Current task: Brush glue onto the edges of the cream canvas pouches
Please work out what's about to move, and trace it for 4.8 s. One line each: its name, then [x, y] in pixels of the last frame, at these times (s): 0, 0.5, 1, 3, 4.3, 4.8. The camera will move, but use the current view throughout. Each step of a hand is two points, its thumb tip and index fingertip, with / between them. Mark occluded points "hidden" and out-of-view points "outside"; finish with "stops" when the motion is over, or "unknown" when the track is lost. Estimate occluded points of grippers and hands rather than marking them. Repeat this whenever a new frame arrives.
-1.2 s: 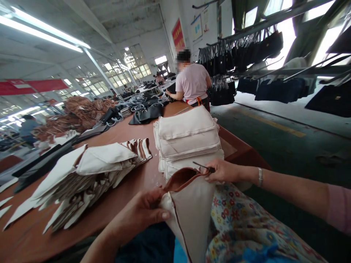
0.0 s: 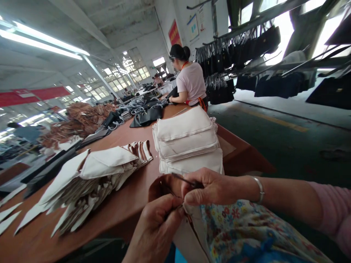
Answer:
cream pouch with brown lining: [188, 225] [197, 217] [194, 212] [147, 81] [155, 116] [138, 103]
thin dark hand tool: [185, 180] [188, 170] [205, 201] [170, 77] hidden hidden
left hand: [189, 208]/[188, 223] [193, 189]/[193, 201] [186, 177]/[193, 195] [175, 127]/[173, 123] [189, 119]/[187, 114] [189, 128]/[186, 118]
right hand: [186, 210]/[189, 201] [195, 190]/[194, 189] [203, 187]/[200, 191] [165, 83]/[168, 87] [165, 116]/[164, 115] [157, 100]/[157, 96]

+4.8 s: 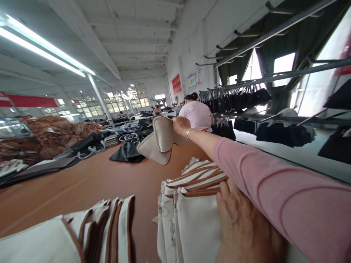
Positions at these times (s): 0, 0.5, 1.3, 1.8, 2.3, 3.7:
cream pouch with brown lining: [202, 226] [269, 236] hidden hidden hidden hidden
left hand: [275, 223]/[250, 183] [267, 191]/[252, 185] unknown
right hand: [173, 132]/[173, 126] [180, 128]/[181, 127] unknown

